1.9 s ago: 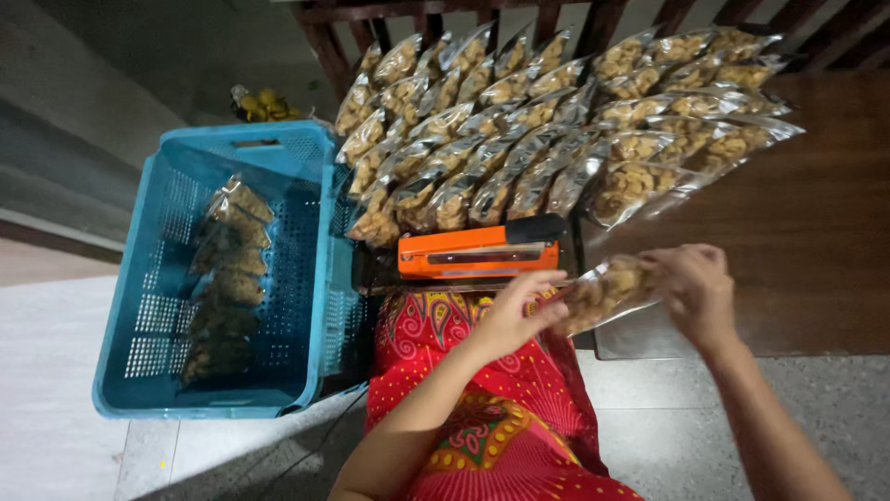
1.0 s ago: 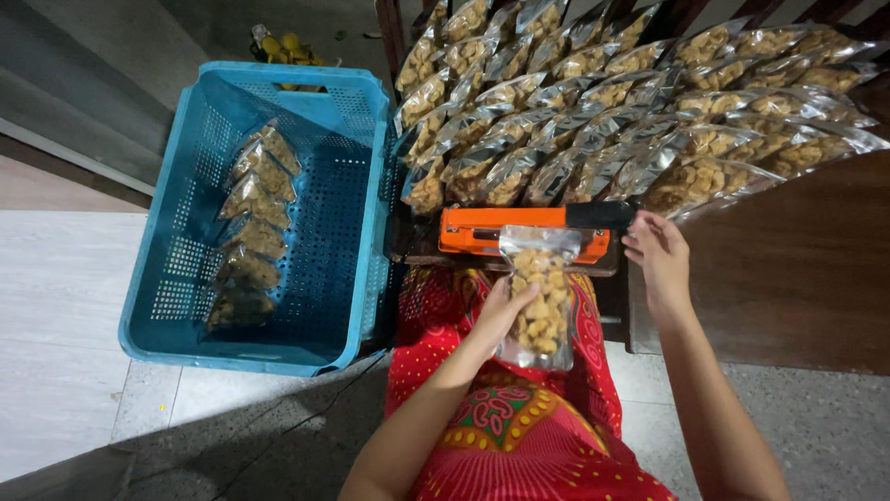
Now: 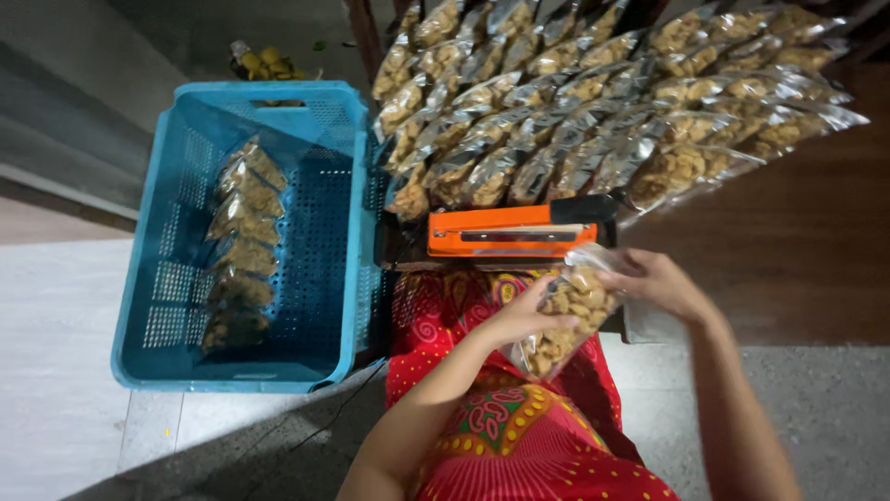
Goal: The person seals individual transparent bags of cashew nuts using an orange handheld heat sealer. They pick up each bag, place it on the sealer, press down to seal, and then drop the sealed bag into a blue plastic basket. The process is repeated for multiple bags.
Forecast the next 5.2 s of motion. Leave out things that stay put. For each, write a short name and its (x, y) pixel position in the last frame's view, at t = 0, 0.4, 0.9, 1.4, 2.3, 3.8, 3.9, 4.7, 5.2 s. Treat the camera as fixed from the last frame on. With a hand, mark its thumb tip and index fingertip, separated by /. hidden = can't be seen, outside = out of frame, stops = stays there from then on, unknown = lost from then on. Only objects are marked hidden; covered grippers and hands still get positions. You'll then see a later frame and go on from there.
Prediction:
clear bag of cashews: (567, 312) (686, 262) (741, 185) (742, 178) stops
clear bag of cashews: (616, 164) (616, 164) (616, 164) (634, 141) (690, 194) (536, 289) stops
left hand: (580, 325)/(565, 278) (674, 276)/(671, 228) (732, 216)/(736, 176) (683, 179)/(690, 142) (687, 165)/(696, 145) (533, 296)/(529, 284) stops
right hand: (606, 277)/(605, 254) (722, 284)/(719, 233) (783, 183)/(799, 148) (774, 163)/(791, 144) (656, 261)/(741, 191) (608, 214)/(608, 215) stops

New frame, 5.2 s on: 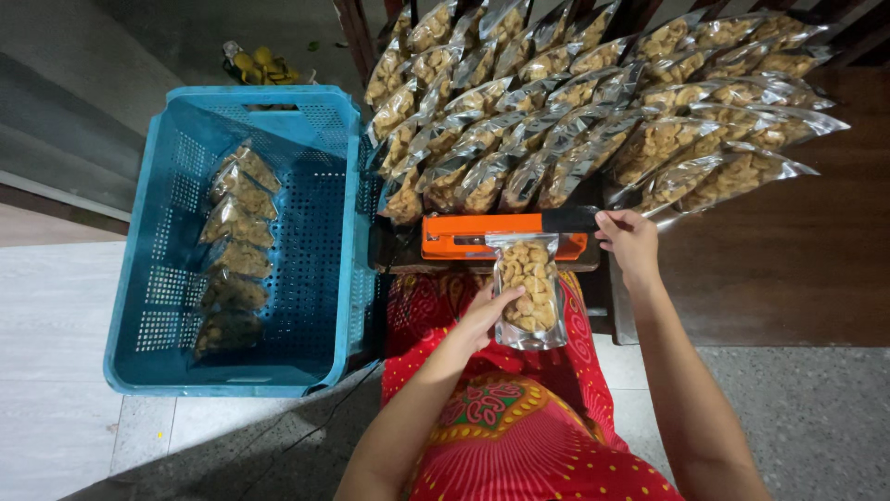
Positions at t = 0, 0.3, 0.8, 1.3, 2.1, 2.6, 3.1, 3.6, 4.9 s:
left hand: (523, 289)/(519, 278) (519, 280)/(519, 275) (521, 282)/(519, 276) (524, 290)/(520, 281) (521, 289)/(514, 277) (520, 290)/(516, 277) (537, 314)/(494, 264) (551, 339)/(529, 278) (545, 328)/(526, 274)
right hand: (600, 214)/(599, 216) (603, 212)/(602, 214) (600, 216)/(601, 220) (599, 214)/(599, 218) (599, 213)/(600, 217) (597, 218)/(597, 220) (592, 219)/(598, 216) (575, 220)/(590, 220) (567, 215)/(590, 210)

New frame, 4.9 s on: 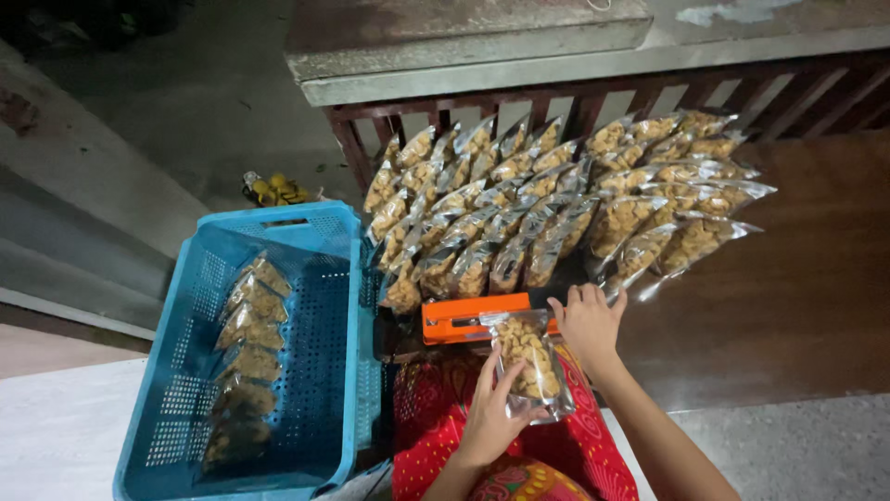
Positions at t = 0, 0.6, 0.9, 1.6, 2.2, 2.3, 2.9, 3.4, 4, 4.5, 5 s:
clear bag of cashews: (528, 365) (530, 360) (530, 363) (523, 364) (522, 363) (526, 358) (523, 375) (519, 395) (417, 401) (286, 411) (147, 329)
left hand: (547, 413)/(522, 359) (543, 421)/(525, 362) (542, 427)/(530, 367) (538, 416)/(516, 364) (530, 389)/(517, 355) (526, 378)/(513, 349) (526, 421)/(518, 373) (507, 475)/(518, 412) (429, 450)/(413, 387) (334, 455)/(331, 395) (287, 324)/(246, 312)
right hand: (554, 300)/(575, 294) (554, 298)/(574, 289) (555, 300)/(574, 296) (557, 306)/(576, 301) (563, 316)/(573, 299) (567, 325)/(572, 301) (568, 330)/(571, 295) (551, 362)/(537, 354) (475, 368)/(474, 343) (427, 369)/(435, 332) (266, 302)/(236, 294)

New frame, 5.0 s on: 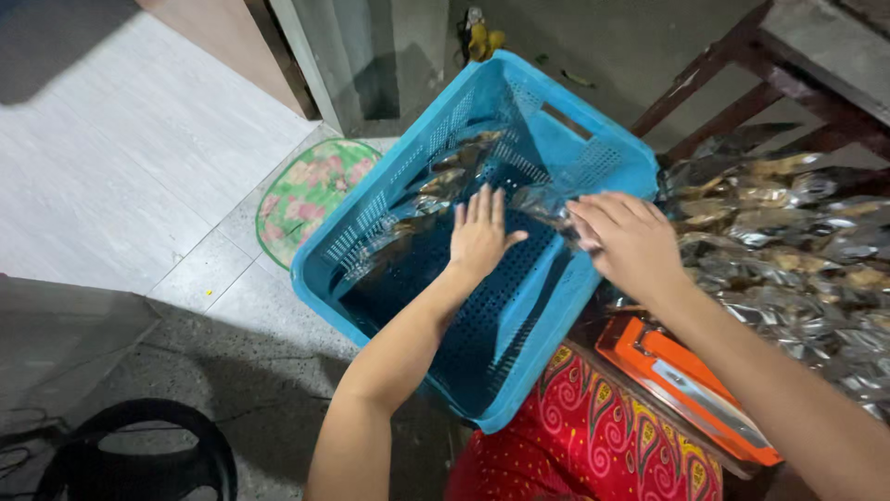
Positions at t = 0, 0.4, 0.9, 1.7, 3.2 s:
clear bag of cashews: (553, 209) (512, 172) (493, 158) (523, 142) (692, 277)
left hand: (525, 236)/(501, 193) (509, 242)/(511, 197) (508, 214)/(485, 173) (499, 172)/(507, 196) outside
right hand: (589, 236)/(575, 207) (544, 199)/(526, 182) (515, 182)/(509, 170) (654, 253)/(659, 250) outside

